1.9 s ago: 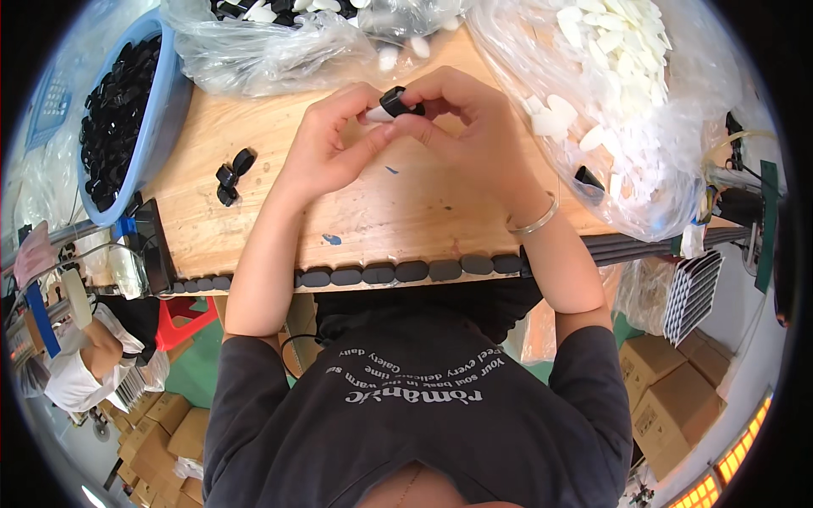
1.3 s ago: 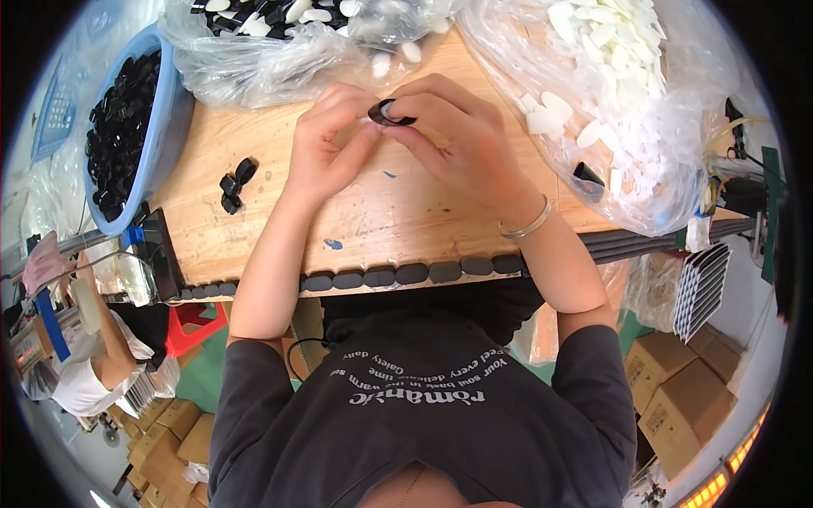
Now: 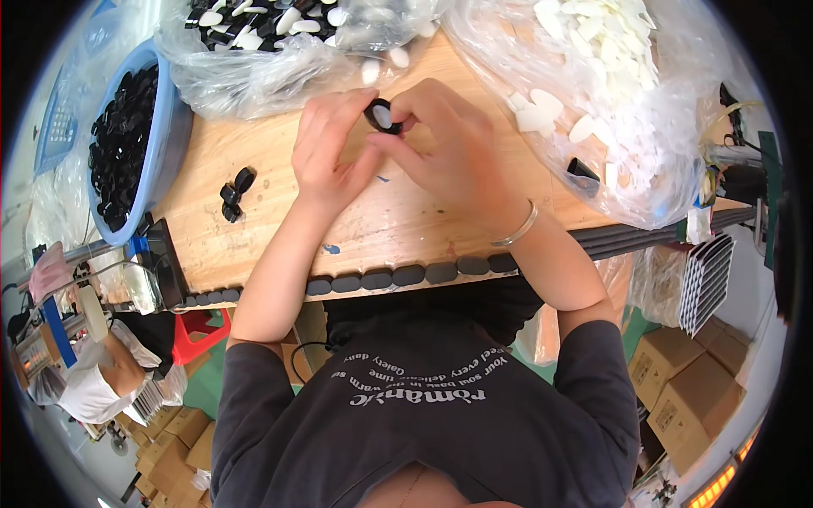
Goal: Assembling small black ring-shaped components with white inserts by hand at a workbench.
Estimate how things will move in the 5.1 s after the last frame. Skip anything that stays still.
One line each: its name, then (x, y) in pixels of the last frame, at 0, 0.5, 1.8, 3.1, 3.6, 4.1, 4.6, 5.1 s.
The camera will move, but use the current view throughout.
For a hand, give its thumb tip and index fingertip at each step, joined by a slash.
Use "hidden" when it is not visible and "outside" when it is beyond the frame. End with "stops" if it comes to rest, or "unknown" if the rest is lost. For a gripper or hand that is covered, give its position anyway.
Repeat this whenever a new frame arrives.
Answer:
left hand: (372, 133)/(371, 93) (369, 133)/(364, 95) (378, 130)/(363, 98) (396, 143)/(386, 107) (394, 141)/(381, 105) (395, 143)/(386, 107) (393, 140)/(387, 105) (387, 130)/(373, 92)
right hand: (377, 136)/(398, 115) (374, 136)/(387, 105) (419, 123)/(428, 126) (399, 123)/(405, 115) (395, 126)/(391, 99) (387, 132)/(384, 107) (388, 127)/(383, 100) (555, 39)/(550, 32)

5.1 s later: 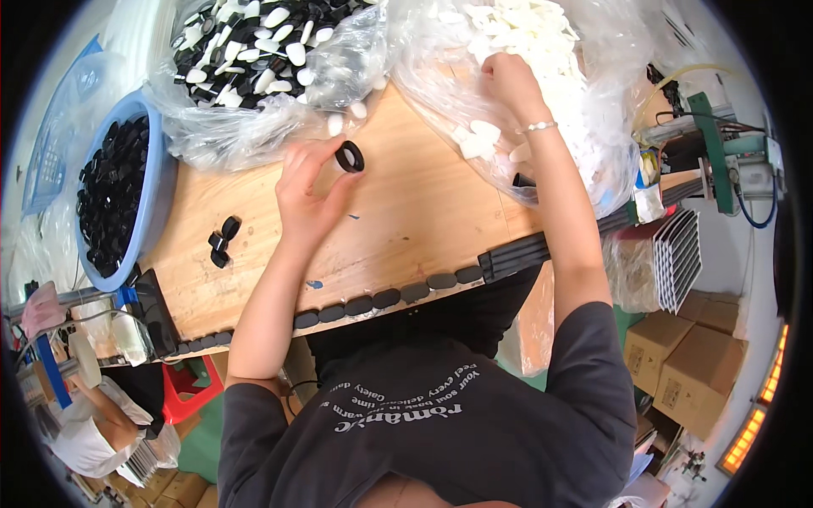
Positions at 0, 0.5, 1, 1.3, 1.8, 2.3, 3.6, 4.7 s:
black plastic ring: (349, 156) (351, 157) (355, 168) (355, 174) (369, 128) hidden hidden hidden
black plastic ring: (230, 227) (230, 227) (230, 227) (230, 227) (230, 227) hidden (353, 173) (350, 139)
white plastic insert: (349, 157) (351, 156) (349, 149) (347, 144) (345, 137) hidden hidden hidden
white plastic insert: (349, 157) (351, 156) (349, 149) (347, 144) (345, 137) hidden hidden hidden
white plastic insert: hidden (367, 148) (362, 165) (356, 155) (345, 137) hidden hidden hidden
left hand: (355, 171)/(341, 138) (355, 170)/(344, 140) (360, 182)/(348, 150) (359, 186)/(347, 154) (334, 160)/(322, 131) (252, 169)/(243, 159) (350, 184)/(344, 176) (341, 156)/(334, 143)
right hand: (491, 71)/(485, 66) (369, 137)/(378, 144) (356, 166)/(357, 178) (356, 171)/(359, 179) (369, 132)/(361, 129) (311, 13)/(323, 8) (379, 143)/(370, 132) (363, 148)/(352, 136)

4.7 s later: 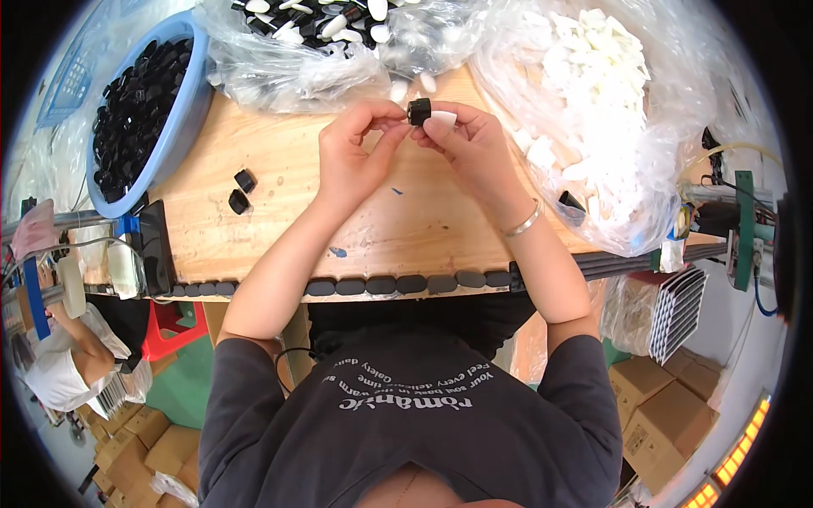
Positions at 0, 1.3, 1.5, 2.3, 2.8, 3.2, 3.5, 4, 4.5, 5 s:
black plastic ring: (419, 112) (412, 115) (416, 114) (416, 128) (415, 127) (418, 132) (421, 118) (417, 121) (415, 128) (425, 138)
white plastic insert: (440, 118) (416, 117) (419, 116) (409, 129) (411, 127) (415, 129) (402, 124) (394, 128) (389, 129) (394, 138)
left hand: (402, 126)/(399, 110) (399, 126)/(402, 125) (398, 127)/(398, 129) (405, 142)/(412, 107) (407, 143)/(415, 107) (407, 144)/(413, 109) (406, 136)/(404, 115) (405, 134)/(405, 132) (399, 133)/(402, 125) (396, 142)/(400, 134)
right hand: (428, 124)/(417, 108) (420, 132)/(440, 93) (421, 130)/(442, 104) (413, 136)/(421, 117) (423, 133)/(425, 121) (412, 145)/(415, 128) (421, 135)/(424, 118) (417, 141)/(417, 121) (414, 144)/(419, 128) (415, 152)/(421, 140)

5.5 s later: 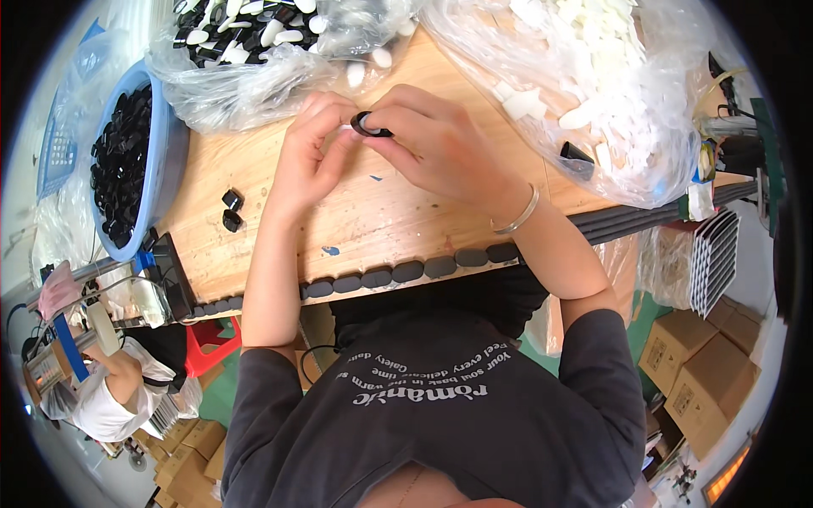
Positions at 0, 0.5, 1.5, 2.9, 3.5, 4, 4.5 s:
black plastic ring: (368, 124) (368, 111) (375, 124) (381, 135) (376, 113) (384, 120) (390, 134)
white plastic insert: (349, 127) (357, 126) (375, 124) hidden (374, 112) (380, 121) (375, 140)
white plastic insert: hidden hidden (401, 119) hidden (374, 112) (384, 117) (375, 140)
left hand: (356, 133)/(362, 121) (365, 131)/(359, 94) (387, 139)/(357, 106) (387, 148)/(372, 117) (382, 128)/(363, 99) (385, 137)/(377, 102) (392, 153)/(391, 112)
right hand: (373, 141)/(372, 128) (366, 133)/(372, 111) (417, 111)/(429, 99) (377, 134)/(374, 130) (518, 22)/(518, 19) (407, 94)/(393, 90) (405, 129)/(396, 102)

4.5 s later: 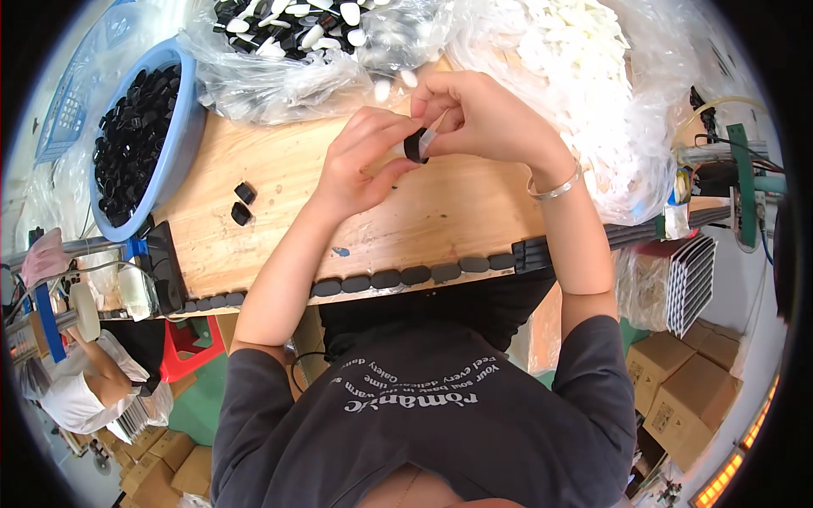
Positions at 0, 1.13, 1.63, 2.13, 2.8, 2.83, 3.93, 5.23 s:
black plastic ring: (415, 145) (404, 136) (412, 136) (421, 120) hidden hidden hidden hidden
black plastic ring: (245, 193) (245, 193) (245, 193) (245, 193) (259, 194) (265, 192) (379, 115) (395, 128)
white plastic insert: (401, 149) hidden hidden (399, 128) hidden hidden hidden hidden
white plastic insert: (401, 149) hidden hidden (399, 128) hidden hidden hidden hidden
white plastic insert: (431, 132) (412, 134) (405, 131) (399, 128) hidden hidden hidden hidden
white plastic insert: hidden hidden hidden hidden hidden hidden (464, 50) (410, 86)
white plastic insert: hidden hidden hidden hidden hidden hidden (465, 52) (402, 100)
left hand: (411, 164)/(419, 126) (402, 155)/(404, 117) (409, 154)/(414, 115) (379, 133)/(383, 135) (274, 199)/(256, 180) (276, 199)/(262, 178) (377, 129)/(377, 109) (400, 139)/(397, 114)
right hand: (430, 142)/(426, 117) (408, 131)/(403, 123) (416, 134)/(406, 123) (423, 123)/(414, 113) outside outside (496, 51)/(490, 38) (423, 94)/(422, 83)

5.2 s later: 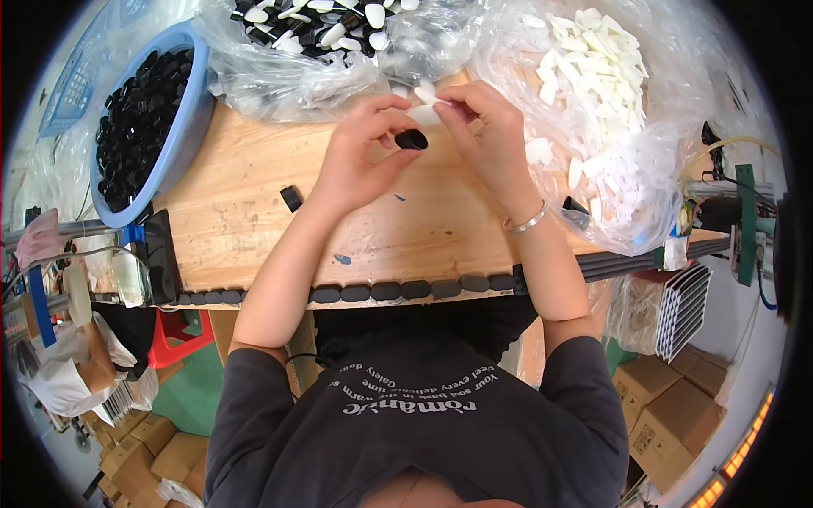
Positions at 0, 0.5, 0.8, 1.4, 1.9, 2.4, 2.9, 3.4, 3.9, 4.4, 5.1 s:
black plastic ring: (410, 140) (409, 131) (399, 124) (403, 129) (414, 119) (425, 107) (415, 118) (416, 115) (417, 120) (418, 135) (417, 129)
white plastic insert: (429, 98) (438, 93) (420, 127) (425, 132) (433, 120) (415, 110) (419, 120) (422, 117) (421, 120) (414, 135) (413, 128)
white plastic insert: (423, 114) (430, 145) stops
left hand: (413, 150)/(413, 125) (413, 146)/(413, 120) (406, 139)/(404, 113) (404, 144)/(403, 116) (403, 135)/(398, 116) (390, 120)/(389, 122) (398, 128)/(404, 129) (400, 132)/(403, 130) (401, 136)/(406, 131) (396, 144)/(403, 132) (404, 146)/(406, 134)
right hand: (441, 107)/(442, 96) (467, 97)/(464, 90) (426, 132)/(423, 123) (422, 142)/(416, 127) (419, 129)/(408, 117) (418, 121)/(440, 89) (415, 134)/(438, 99) (414, 133)/(429, 117) (414, 138)/(424, 117) (416, 149)/(423, 132) (413, 145)/(422, 127)

